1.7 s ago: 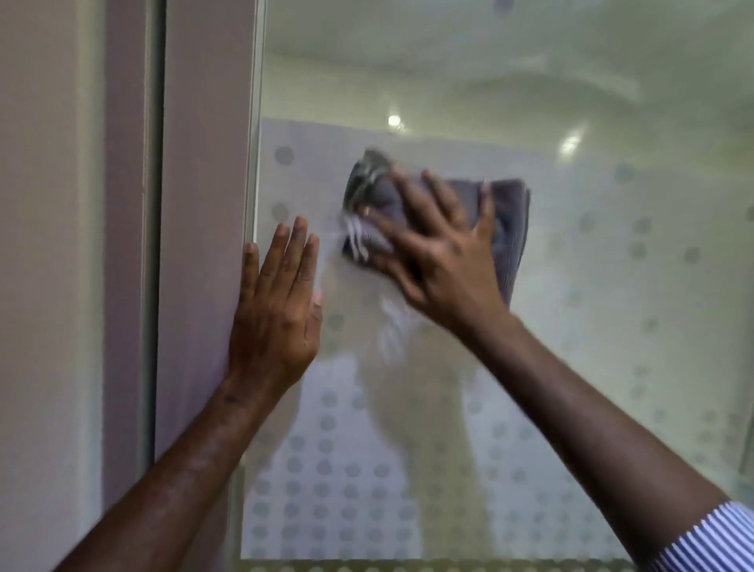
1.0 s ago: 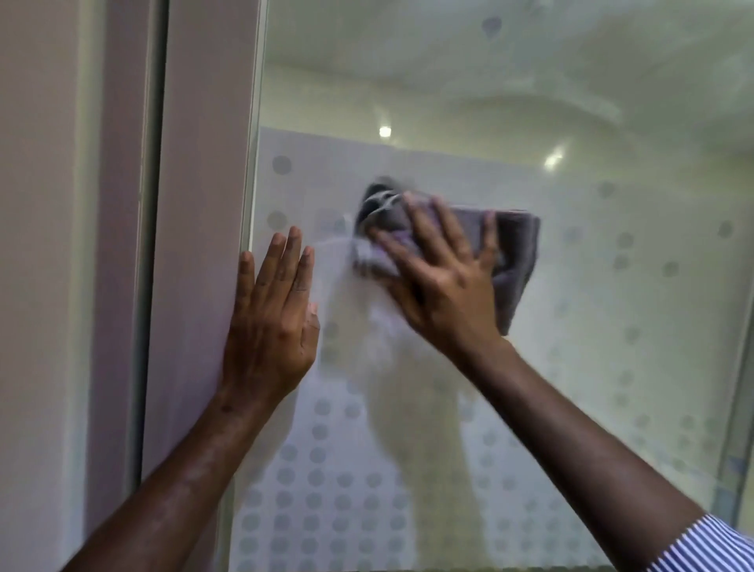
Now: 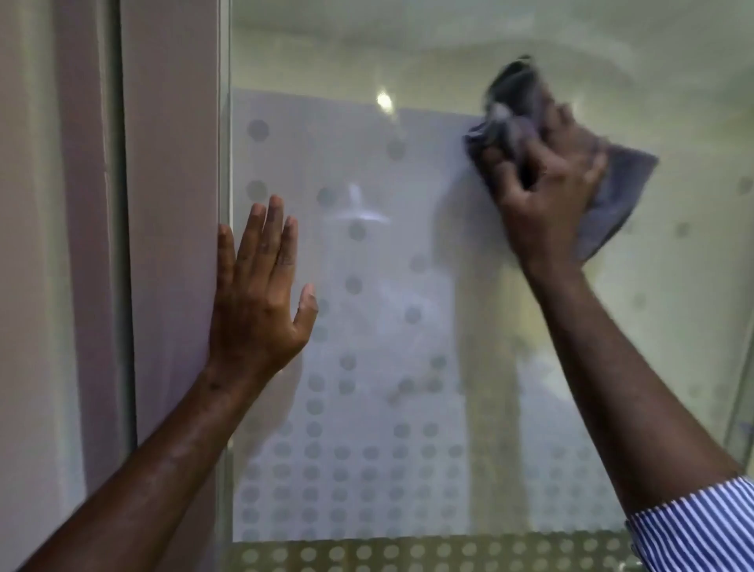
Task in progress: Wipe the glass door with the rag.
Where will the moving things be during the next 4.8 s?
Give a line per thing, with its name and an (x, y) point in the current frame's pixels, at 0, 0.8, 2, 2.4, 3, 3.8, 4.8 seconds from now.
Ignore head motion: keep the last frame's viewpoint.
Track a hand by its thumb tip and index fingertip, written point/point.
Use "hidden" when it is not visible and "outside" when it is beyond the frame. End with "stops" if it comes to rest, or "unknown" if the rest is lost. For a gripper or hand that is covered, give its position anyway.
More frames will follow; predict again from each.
grey-purple rag: (556, 159) (445, 188) (416, 369) (488, 246) (748, 280) (504, 278) (430, 394)
right hand: (495, 154)/(504, 128) (377, 189)/(376, 148) (391, 385)/(366, 378) (428, 252)/(431, 217) (713, 268)/(735, 237) (470, 291)/(448, 275) (415, 403)/(386, 392)

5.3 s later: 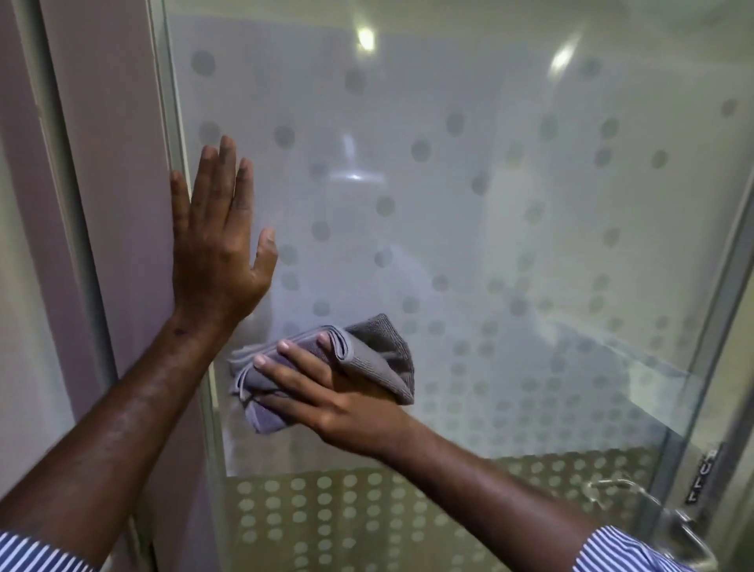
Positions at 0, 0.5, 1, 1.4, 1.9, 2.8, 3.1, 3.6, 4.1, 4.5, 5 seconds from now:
grey-purple rag: (328, 370) (685, 236) (441, 347) (410, 271) (569, 99) (366, 284) (392, 381) (405, 517) (398, 541) (388, 533) (380, 534)
left hand: (264, 224)/(237, 159) (265, 226)/(239, 159) (263, 225)/(238, 160) (264, 226)/(237, 158) (263, 225)/(235, 158) (265, 229)/(238, 162) (264, 233)/(242, 166) (351, 457)/(359, 418) (372, 494)/(382, 510) (347, 489)/(358, 496) (347, 495)/(353, 500)
right hand: (301, 389)/(272, 375) (647, 244)/(674, 180) (406, 365)/(384, 336) (384, 276)/(351, 259) (513, 108)/(520, 47) (338, 314)/(306, 309) (377, 426)/(344, 424) (415, 453)/(393, 430) (453, 446)/(393, 461) (445, 510)/(431, 480) (432, 513)/(421, 486)

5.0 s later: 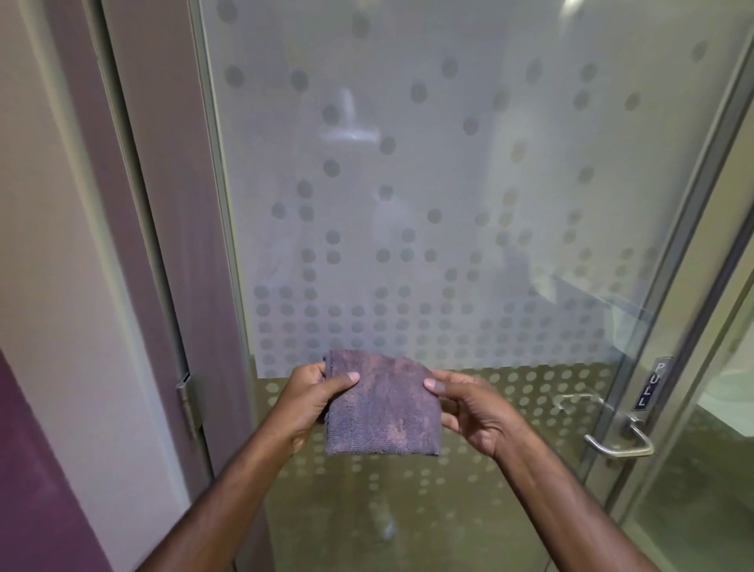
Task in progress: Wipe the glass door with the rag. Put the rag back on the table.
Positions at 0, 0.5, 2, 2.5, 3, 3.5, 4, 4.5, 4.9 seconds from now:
grey-purple rag: (382, 403) (393, 375) (672, 410) outside outside outside outside outside outside
left hand: (357, 375)/(361, 379) (354, 342)/(359, 334) (627, 387)/(627, 377) outside outside outside outside outside outside
right hand: (422, 389)/(414, 376) (446, 351)/(444, 338) (721, 432)/(714, 393) outside outside outside outside outside outside

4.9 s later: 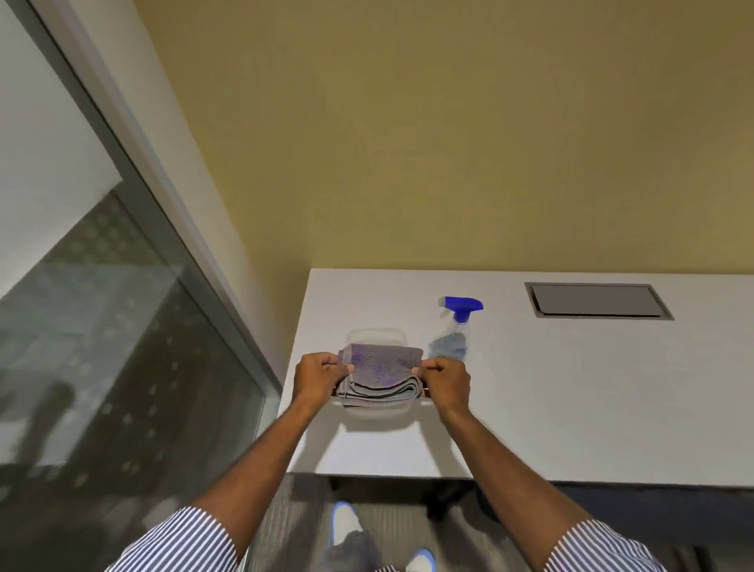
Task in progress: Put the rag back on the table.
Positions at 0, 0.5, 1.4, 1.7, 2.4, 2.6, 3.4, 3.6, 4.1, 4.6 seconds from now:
spray bottle with blue nozzle: (452, 335) (452, 335) (452, 335) (452, 335) (452, 335) (452, 335) (453, 335) (458, 330) (400, 298) (377, 325)
left hand: (353, 369)/(338, 379) (351, 374)/(344, 373) (359, 380)/(346, 379) (359, 395)/(349, 386) (370, 389)/(356, 359) (393, 367)/(380, 342) (452, 336)/(450, 330) (457, 332)/(452, 327) (401, 301)/(395, 287) (379, 332)/(370, 322)
right hand: (413, 373)/(415, 371) (411, 380)/(405, 379) (405, 383)/(411, 379) (401, 392)/(407, 384) (388, 357)/(403, 346) (416, 356)/(436, 342) (459, 306)/(456, 301) (468, 294)/(465, 295) (407, 246)/(407, 252) (374, 283)/(376, 291)

